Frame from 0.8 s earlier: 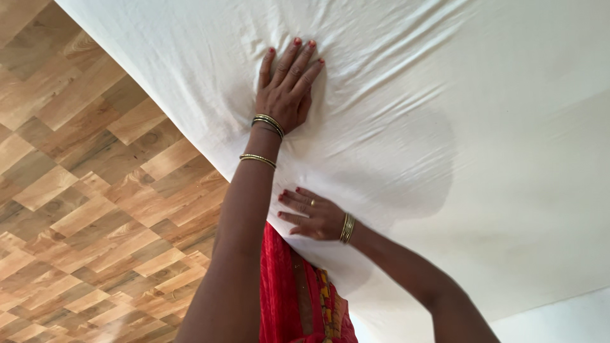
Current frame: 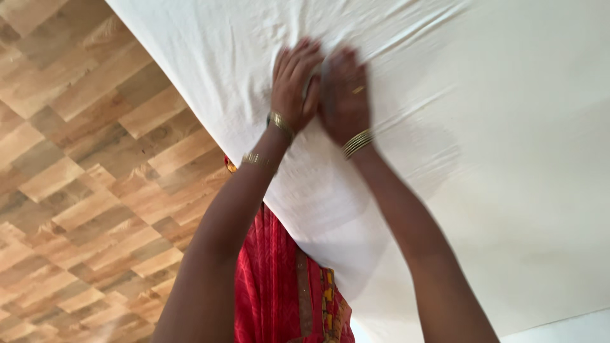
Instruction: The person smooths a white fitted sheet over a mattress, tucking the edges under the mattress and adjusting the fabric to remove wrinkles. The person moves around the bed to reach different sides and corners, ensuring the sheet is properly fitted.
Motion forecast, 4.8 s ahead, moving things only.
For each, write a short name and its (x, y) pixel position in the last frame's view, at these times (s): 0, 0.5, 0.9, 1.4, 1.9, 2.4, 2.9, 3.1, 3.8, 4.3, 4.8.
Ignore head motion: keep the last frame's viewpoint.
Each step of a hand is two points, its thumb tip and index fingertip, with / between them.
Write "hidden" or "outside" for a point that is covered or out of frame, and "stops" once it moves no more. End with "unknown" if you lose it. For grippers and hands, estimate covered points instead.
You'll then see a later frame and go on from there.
white fitted sheet: (410, 143) (398, 156) (313, 129) (252, 53) (228, 22) (271, 53) (305, 145) (312, 124) (286, 82) (248, 33) outside
left hand: (314, 82)/(322, 57) (220, 182)/(204, 160) (224, 114)/(170, 111) (205, 128)/(193, 114) (173, 91)/(134, 74) (157, 33)/(122, 36) (210, 147)/(189, 144) (225, 156)/(193, 151) (184, 72)/(151, 70) (205, 91)/(175, 73) (233, 125)/(196, 102)
right hand: (318, 88)/(335, 54) (225, 201)/(216, 181) (216, 18)/outside outside outside (189, 38)/(212, 6) (233, 157)/(249, 142) (242, 163)/(258, 148) (196, 69)/(211, 34) outside outside

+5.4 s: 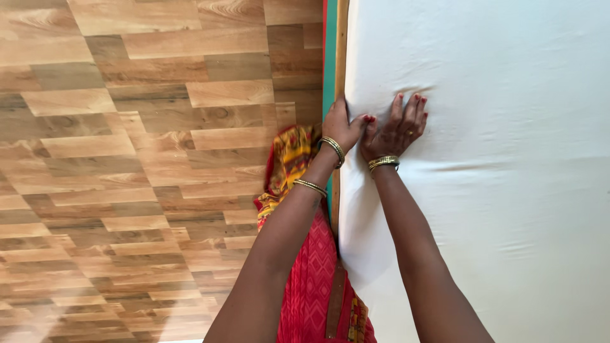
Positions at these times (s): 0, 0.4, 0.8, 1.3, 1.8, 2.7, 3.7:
white fitted sheet: (477, 167) (452, 180) (442, 202) (434, 162) (443, 160) (438, 150) (435, 144)
left hand: (365, 115)/(342, 91) (335, 175)/(325, 165) (342, 202)/(332, 193) (349, 202)/(336, 187) (359, 156)/(332, 138) (350, 143)/(331, 125) (335, 148)/(315, 136)
right hand: (374, 114)/(402, 94) (344, 177)/(365, 163) (349, 212)/(372, 199) (351, 111)/(384, 83) (375, 108)/(400, 86) (357, 136)/(376, 118) (335, 161)/(350, 144)

